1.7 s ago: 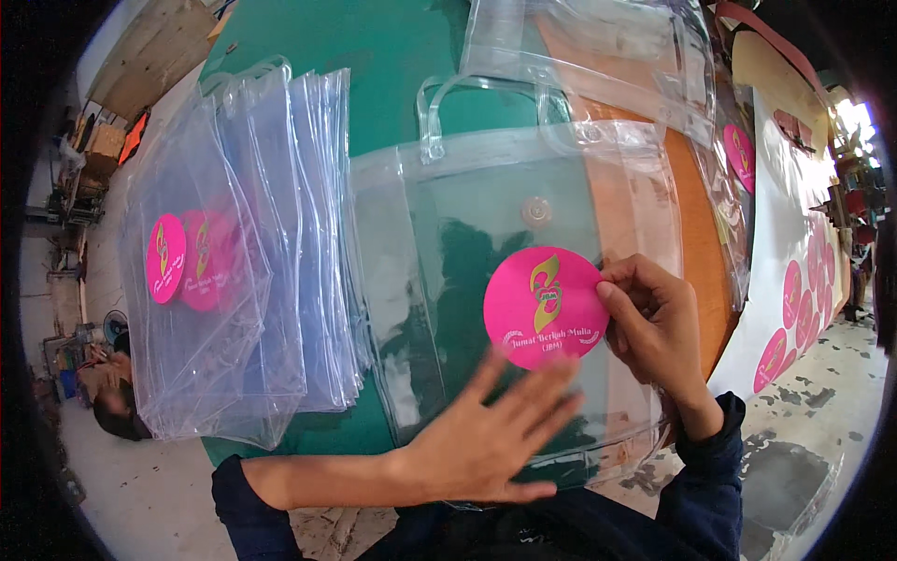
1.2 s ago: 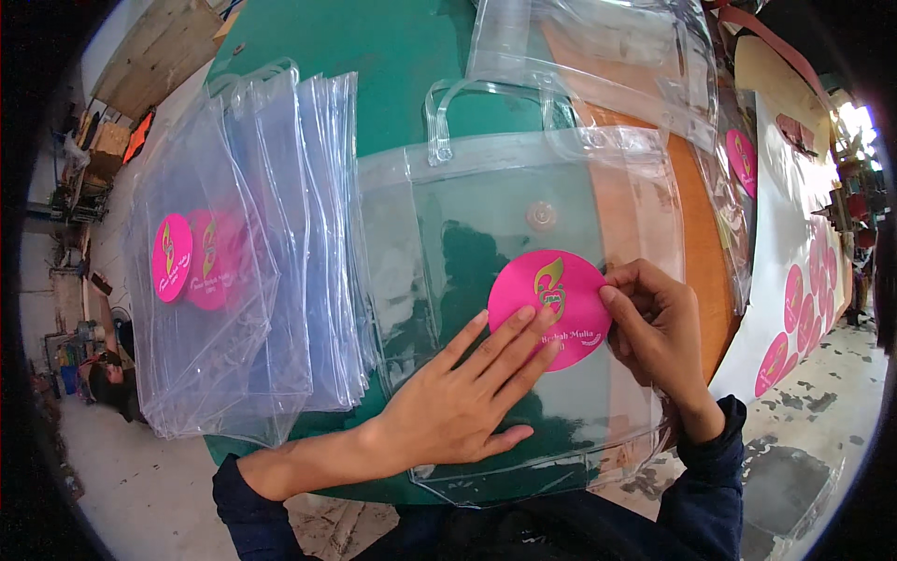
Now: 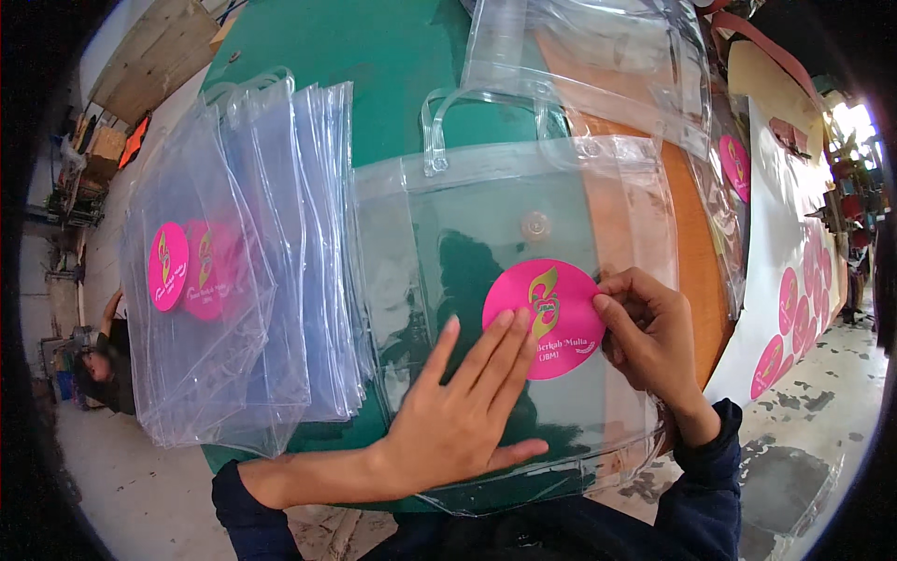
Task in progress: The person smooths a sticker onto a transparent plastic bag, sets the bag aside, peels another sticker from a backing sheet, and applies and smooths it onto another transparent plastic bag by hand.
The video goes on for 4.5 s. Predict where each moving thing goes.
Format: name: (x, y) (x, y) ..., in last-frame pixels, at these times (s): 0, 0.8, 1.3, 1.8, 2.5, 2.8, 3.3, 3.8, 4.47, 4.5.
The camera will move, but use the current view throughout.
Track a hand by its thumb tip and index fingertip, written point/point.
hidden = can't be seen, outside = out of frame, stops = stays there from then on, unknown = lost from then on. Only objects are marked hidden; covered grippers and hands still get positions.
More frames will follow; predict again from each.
left hand: (543, 435)/(521, 331) (528, 380)/(500, 276) (555, 472)/(547, 371) (557, 502)/(556, 393) (554, 428)/(516, 309) (553, 380)/(500, 262) (558, 382)/(514, 263) (564, 380)/(529, 266) (573, 416)/(554, 307) (573, 422)/(558, 313)

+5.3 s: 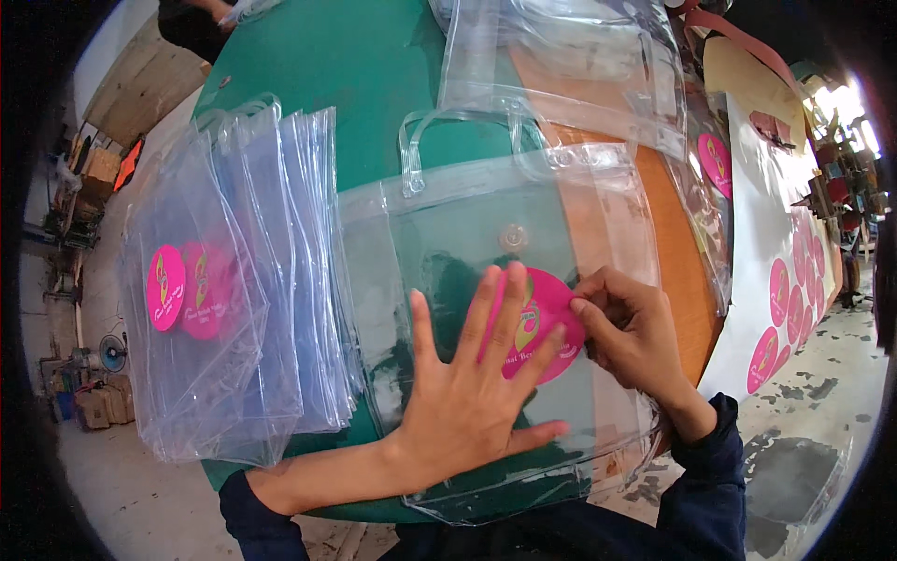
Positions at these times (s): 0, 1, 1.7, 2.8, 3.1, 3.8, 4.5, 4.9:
left hand: (565, 426)/(558, 329) (564, 426)/(571, 342) (557, 402)/(554, 317) unknown

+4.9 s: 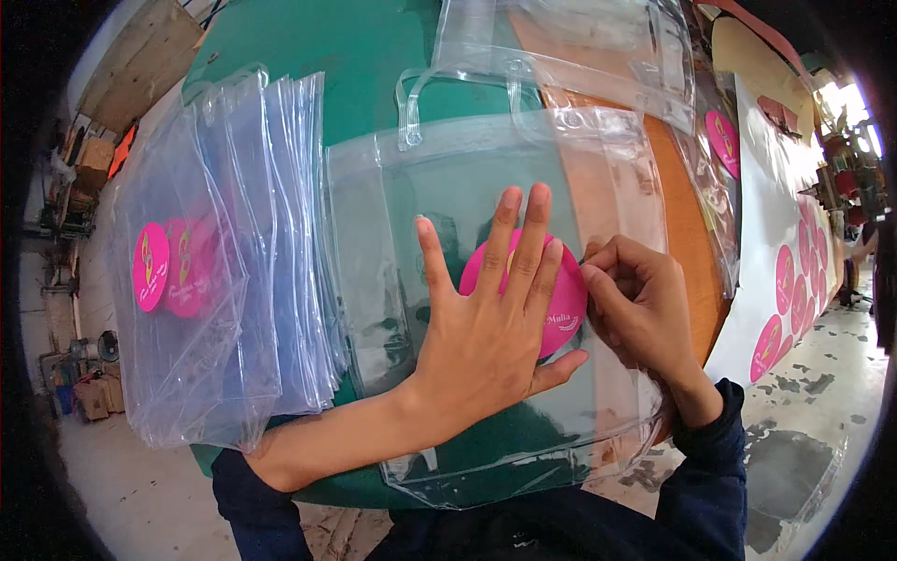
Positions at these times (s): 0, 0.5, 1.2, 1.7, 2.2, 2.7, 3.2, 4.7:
left hand: (571, 350)/(550, 243) (589, 391)/(565, 277) (590, 371)/(558, 257) (592, 376)/(559, 262) (591, 364)/(558, 255) (594, 400)/(572, 288) (577, 371)/(575, 276) (575, 363)/(575, 265)

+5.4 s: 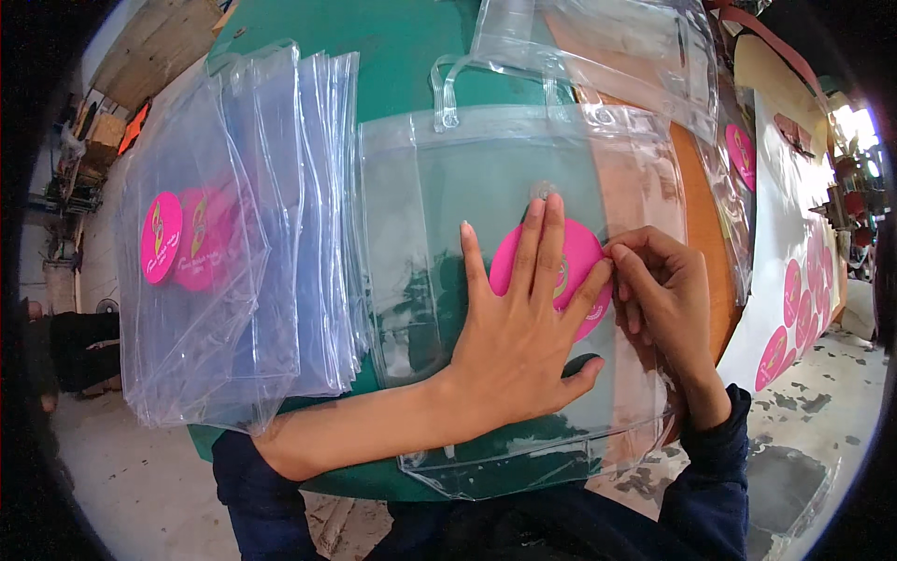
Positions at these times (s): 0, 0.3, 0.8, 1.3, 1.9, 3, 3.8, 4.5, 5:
left hand: (592, 357)/(605, 250) (589, 352)/(600, 248) (587, 350)/(602, 247) (600, 316)/(589, 227) (569, 332)/(578, 241) (574, 491)/(641, 435) unknown
right hand: (616, 245)/(605, 252) (614, 245)/(604, 251) (619, 237)/(601, 243) (626, 231)/(597, 224) (622, 233)/(597, 214) (606, 273)/(604, 242) (522, 443)/(497, 351) (517, 443)/(489, 349) (563, 330)/(539, 260)

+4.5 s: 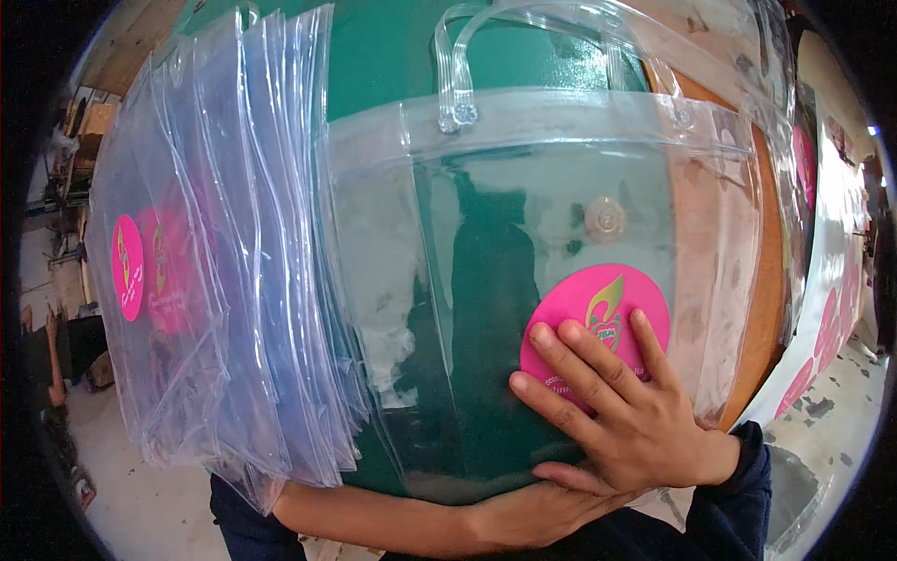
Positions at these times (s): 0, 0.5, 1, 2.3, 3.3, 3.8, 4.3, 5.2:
right hand: (537, 475)/(517, 380) (601, 360)/(584, 279) (568, 442)/(518, 406) (675, 236)/(663, 216) (593, 336)/(617, 188) (593, 369)/(622, 229) (596, 372)/(623, 230) (568, 381)/(581, 247)

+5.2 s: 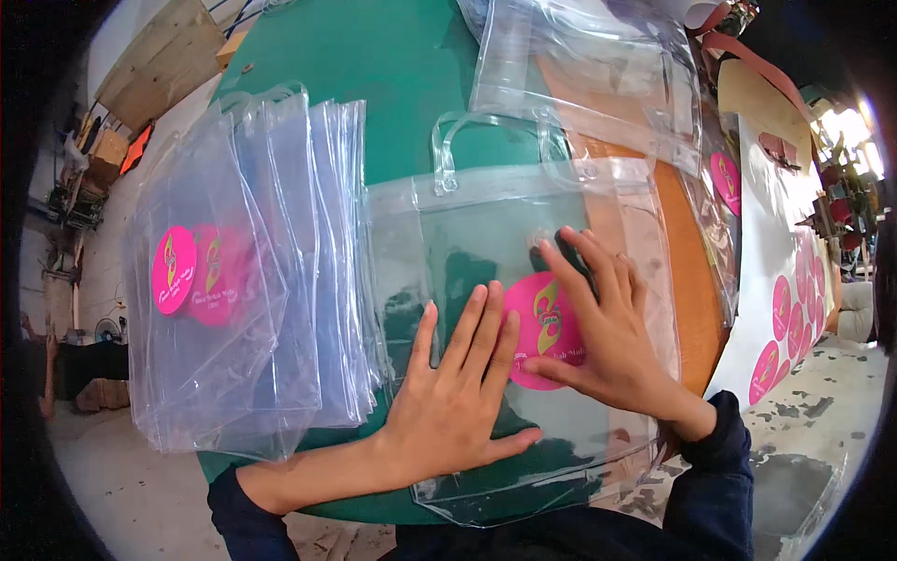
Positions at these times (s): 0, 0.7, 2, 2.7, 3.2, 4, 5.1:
left hand: (536, 430)/(502, 311) (535, 427)/(495, 311) (531, 434)/(547, 350) (529, 432)/(544, 351) (527, 430)/(543, 358) (526, 428)/(542, 354) (519, 425)/(530, 346)
right hand: (535, 385)/(527, 271) (521, 382)/(505, 273) (583, 323)/(562, 294) (580, 319)/(564, 281) (535, 343)/(513, 316) (566, 287)/(542, 258) (582, 304)/(560, 256)

